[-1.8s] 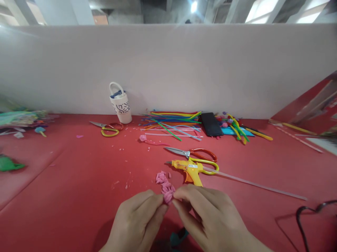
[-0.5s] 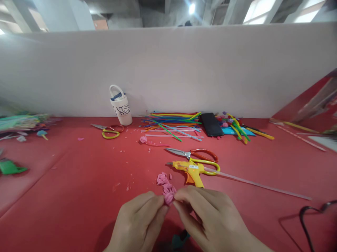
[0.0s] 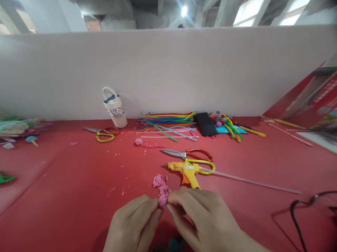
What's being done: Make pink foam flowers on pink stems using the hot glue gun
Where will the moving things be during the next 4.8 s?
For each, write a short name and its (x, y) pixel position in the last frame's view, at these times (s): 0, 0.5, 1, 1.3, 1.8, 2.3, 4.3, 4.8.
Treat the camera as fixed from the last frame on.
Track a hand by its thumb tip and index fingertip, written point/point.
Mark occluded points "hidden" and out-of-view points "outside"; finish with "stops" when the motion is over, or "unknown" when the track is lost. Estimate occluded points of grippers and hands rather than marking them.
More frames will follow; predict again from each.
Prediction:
pink foam flower on pink stem: (163, 201) (162, 202) (154, 193) (151, 187) (147, 180) (149, 182) (150, 185) (151, 185)
yellow hot glue gun: (186, 170) (186, 170) (186, 170) (186, 170) (183, 170) (198, 159) hidden hidden
left hand: (157, 210)/(159, 217) (158, 211)/(159, 220) (154, 196)/(158, 210) (152, 191)/(155, 206) (148, 186)/(154, 193) (150, 188)/(156, 194) (154, 190)/(160, 206) (154, 191)/(161, 203)
right hand: (174, 204)/(168, 210) (174, 205)/(168, 209) (178, 201)/(173, 208) (184, 189)/(181, 196) (189, 181)/(193, 182) (194, 174)/(194, 175) unknown

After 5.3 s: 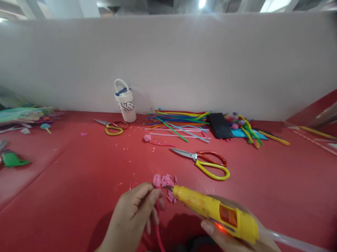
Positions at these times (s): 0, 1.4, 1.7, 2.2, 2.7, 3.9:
pink foam flower on pink stem: (157, 182) (158, 180) (160, 181) (163, 184) (173, 197) (177, 204)
small pink foam petal: hidden hidden hidden (177, 197) (182, 207) (180, 206)
left hand: (159, 188)/(161, 205) (162, 186)/(165, 197) (163, 187)/(167, 200) (167, 192)/(172, 205) (174, 203)/(174, 223) (174, 208)/(169, 237)

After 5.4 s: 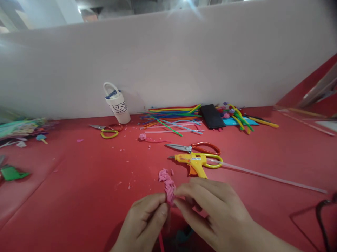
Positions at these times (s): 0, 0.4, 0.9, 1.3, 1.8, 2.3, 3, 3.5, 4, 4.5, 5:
pink foam flower on pink stem: (170, 197) (169, 197) (169, 197) (168, 198) (168, 198) (167, 204) (169, 202) stops
left hand: (171, 202)/(171, 225) (168, 203)/(170, 224) (165, 207)/(169, 218) (162, 205)/(167, 214) (164, 205)/(169, 216) (164, 206)/(167, 224) (163, 205)/(166, 219) (164, 204)/(168, 219) stops
right hand: (180, 198)/(176, 203) (181, 199)/(177, 205) (180, 198)/(176, 204) (179, 201)/(177, 208) (183, 201)/(176, 206) (191, 207)/(178, 214) (192, 203)/(176, 209) (193, 206)/(177, 211) (193, 206)/(177, 212) (193, 207)/(176, 211) (188, 206)/(177, 213)

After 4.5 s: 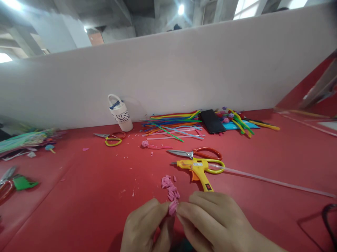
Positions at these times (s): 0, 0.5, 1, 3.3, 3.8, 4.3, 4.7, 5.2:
pink foam flower on pink stem: (173, 208) (172, 208) (158, 188) (154, 181) (154, 182) (154, 181) (146, 176) (148, 177)
yellow hot glue gun: (196, 167) (196, 167) (196, 168) (202, 197) (199, 197) (198, 199) (198, 173) (195, 169)
left hand: (167, 211)/(172, 226) (167, 212)/(172, 224) (160, 192)/(167, 202) (156, 187)/(160, 206) (156, 187)/(161, 206) (156, 186)/(161, 204) (147, 182)/(154, 190) (149, 184)/(155, 192)
right hand: (193, 211)/(178, 217) (188, 210)/(179, 219) (200, 177)/(209, 183) (204, 220)/(192, 217) (201, 215)/(188, 218) (200, 211)/(188, 210) (196, 191)/(193, 189) (196, 175)/(206, 188)

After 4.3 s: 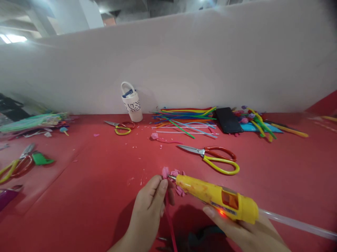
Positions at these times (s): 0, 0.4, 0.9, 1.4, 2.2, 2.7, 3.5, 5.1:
pink foam flower on pink stem: (165, 174) (158, 167) (160, 169) (160, 169) (174, 182) (181, 192) (181, 197) (182, 201)
yellow hot glue gun: (219, 198) (217, 171) (208, 167) stops
small pink foam petal: hidden hidden hidden hidden (190, 190) (185, 196) (184, 201) hidden
left hand: (168, 179)/(171, 196) (159, 173)/(165, 183) (161, 176)/(167, 185) (163, 176)/(169, 185) (176, 190)/(181, 200) (183, 198)/(188, 209) (186, 206)/(183, 224) (183, 210)/(183, 228)
right hand: (213, 209)/(200, 207) (208, 189)/(204, 187) (207, 173)/(215, 188) (195, 185)/(195, 188) (195, 186)/(190, 193) (190, 192)/(187, 198) (200, 201)/(197, 207) (195, 204)/(192, 211)

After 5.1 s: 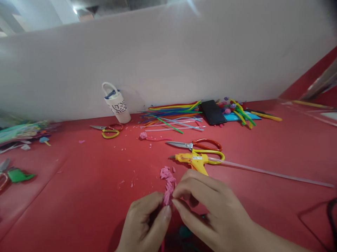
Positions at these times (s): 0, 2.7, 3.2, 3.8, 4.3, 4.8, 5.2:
pink foam flower on pink stem: (167, 198) (162, 211) (149, 184) (151, 171) (154, 172) stops
yellow hot glue gun: (195, 160) (195, 160) (195, 161) (204, 158) (207, 178) (206, 188) (205, 189)
left hand: (170, 206)/(171, 224) (162, 210)/(168, 224) (151, 188)/(163, 206) (151, 175)/(161, 187) (154, 177)/(164, 188) (155, 177)/(164, 192) (157, 179)/(166, 192)

